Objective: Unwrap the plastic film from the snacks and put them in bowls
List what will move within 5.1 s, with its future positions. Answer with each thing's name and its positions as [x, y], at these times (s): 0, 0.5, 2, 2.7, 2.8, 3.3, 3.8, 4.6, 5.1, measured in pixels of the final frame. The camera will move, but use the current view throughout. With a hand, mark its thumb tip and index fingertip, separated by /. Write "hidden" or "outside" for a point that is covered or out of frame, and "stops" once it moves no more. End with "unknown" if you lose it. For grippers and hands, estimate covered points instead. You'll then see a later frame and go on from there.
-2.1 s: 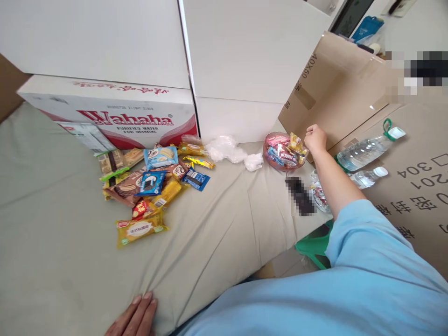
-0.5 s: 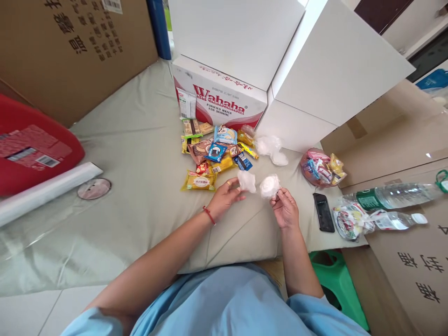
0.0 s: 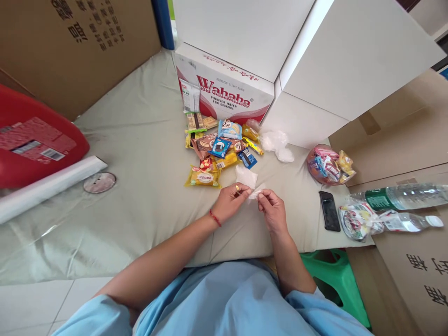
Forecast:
clear plastic film sheet: [249, 181] [248, 180] [245, 186] [244, 177] [245, 177] [251, 178] [260, 193] [262, 192] [254, 189]
left hand: [253, 193]/[251, 195] [247, 186]/[244, 186] [244, 179]/[238, 184] [235, 171]/[228, 175] [237, 172]/[230, 178] [237, 174]/[227, 170] [265, 201]/[259, 197] [238, 182]/[228, 186] [237, 181]/[229, 187]
right hand: [259, 195]/[258, 195] [263, 182]/[260, 181] [257, 179]/[256, 179] [259, 182]/[262, 170] [256, 183]/[256, 172] [270, 179]/[269, 181] [265, 188]/[262, 183] [294, 212]/[293, 209] [257, 200]/[255, 197]

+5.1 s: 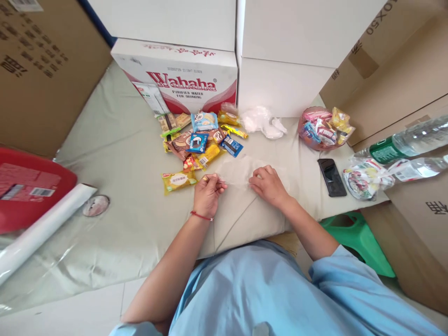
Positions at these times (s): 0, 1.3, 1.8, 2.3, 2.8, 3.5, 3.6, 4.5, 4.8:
clear plastic film sheet: [244, 175] [249, 187] [254, 184] [259, 185] [248, 187] [249, 195] stops
light blue snack packet: [204, 121] [204, 121] [204, 121] [204, 121] [204, 121] [204, 121] [201, 121] [247, 179] [246, 180]
left hand: [219, 173]/[216, 179] [221, 168]/[215, 167] [221, 172]/[214, 166] [226, 176]/[229, 175] [236, 187]/[234, 175] [237, 190]/[234, 175] [237, 190]/[234, 175] [236, 190]/[233, 173] [234, 191]/[229, 170]
right hand: [250, 185]/[247, 183] [274, 177]/[275, 179] [283, 175]/[280, 176] [242, 220]/[232, 214] [251, 201]/[244, 196] [220, 128]/[210, 118] [211, 122]/[202, 117] [256, 185]/[244, 171] [255, 185]/[243, 171]

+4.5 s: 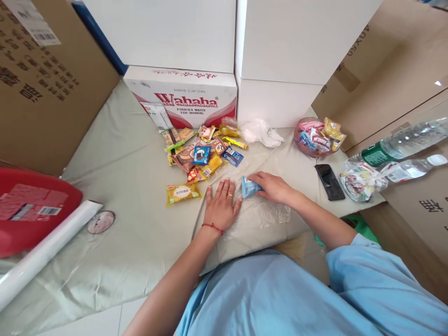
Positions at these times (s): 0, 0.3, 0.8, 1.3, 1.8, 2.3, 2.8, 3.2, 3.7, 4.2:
clear plastic film sheet: [253, 201] [253, 201] [252, 197] [248, 185] [253, 182] [259, 181] [256, 183] [251, 185] [252, 187] [258, 184]
light blue snack packet: [251, 187] [249, 187] [257, 185] [257, 185] [257, 185] [259, 184] [261, 185] [252, 184] [251, 186] [257, 183]
left hand: [240, 198]/[236, 181] [239, 199]/[233, 178] [223, 226]/[228, 223] [220, 183]/[216, 188] [247, 199]/[257, 195] [258, 187]/[259, 183] [257, 187]/[257, 184] [251, 196]/[254, 199] [238, 166]/[233, 162] [250, 185]/[248, 185]
right hand: [260, 193]/[248, 179] [259, 192]/[247, 179] [286, 216]/[280, 215] [278, 176]/[277, 179] [267, 169]/[270, 168] [290, 161]/[288, 162] [253, 165]/[250, 164] [259, 192]/[249, 192] [256, 196]/[244, 194] [259, 197]/[249, 201]

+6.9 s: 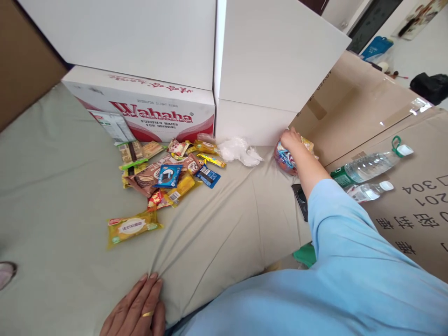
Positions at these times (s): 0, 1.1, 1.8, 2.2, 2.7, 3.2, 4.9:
clear plastic film sheet: [251, 159] [255, 177] [213, 197] [214, 200] [215, 200] [214, 196] [213, 201]
small crumpled plastic film piece: hidden hidden [248, 202] [254, 176] [260, 150] [259, 154] [259, 154]
left hand: [158, 297]/[160, 276] [170, 281]/[178, 266] [215, 206]/[206, 191] [205, 208]/[205, 210] [206, 206]/[205, 209] [199, 202]/[195, 207] [200, 200]/[199, 207]
right hand: [281, 136]/[281, 138] [259, 177]/[259, 180] [252, 204]/[253, 205] [222, 201]/[221, 197] [256, 163]/[260, 161] [230, 189]/[232, 193] [289, 141]/[287, 139]

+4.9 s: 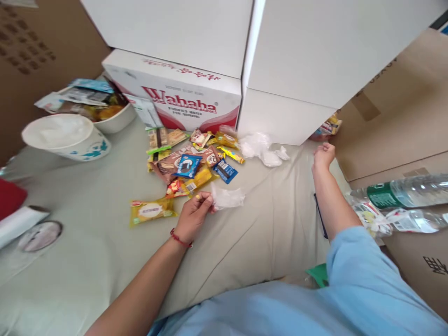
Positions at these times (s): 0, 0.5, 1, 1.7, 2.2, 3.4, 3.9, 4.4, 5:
clear plastic film sheet: [227, 197] [218, 202] [219, 197] [218, 206] [222, 203] [213, 197] [214, 204] [229, 229] [217, 215]
left hand: [214, 197]/[212, 202] [209, 196]/[209, 204] [217, 205]/[216, 207] [219, 208]/[214, 210] [218, 208]/[216, 202] [196, 190]/[203, 194] [192, 188]/[191, 204] [209, 210]/[215, 217] [203, 191]/[216, 196]
right hand: [318, 143]/[316, 140] [231, 191]/[233, 193] [238, 189]/[239, 190] [230, 203]/[231, 195] [235, 195]/[236, 198] [253, 180]/[249, 182] [251, 186]/[253, 187] [287, 187]/[292, 192] [250, 189]/[255, 185]

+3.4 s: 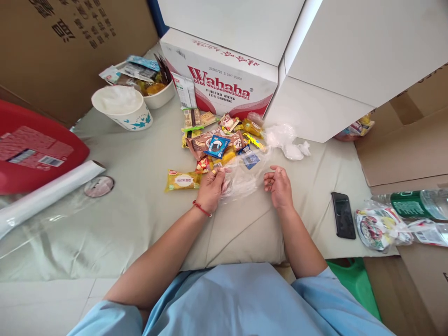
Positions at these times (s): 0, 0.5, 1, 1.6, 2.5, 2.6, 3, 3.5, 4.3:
clear plastic film sheet: [244, 175] [243, 180] [258, 203] [242, 192] [254, 215] [254, 215] [273, 211] [258, 223] [258, 223]
small brown snack packet: [237, 141] [237, 141] [237, 141] [237, 141] [237, 141] [237, 141] [237, 141] [236, 140] [261, 209]
left hand: [228, 167]/[230, 173] [224, 165]/[219, 180] [238, 186]/[239, 195] [230, 170]/[239, 178] [221, 189]/[215, 184] [229, 187]/[225, 185] [247, 207]/[252, 192] unknown
right hand: [278, 167]/[271, 169] [275, 172]/[276, 175] [313, 176]/[315, 182] [271, 176]/[276, 173] [297, 191]/[307, 183] [293, 197]/[302, 184] [309, 190]/[312, 182] [238, 146]/[229, 127] [260, 222]/[256, 197]

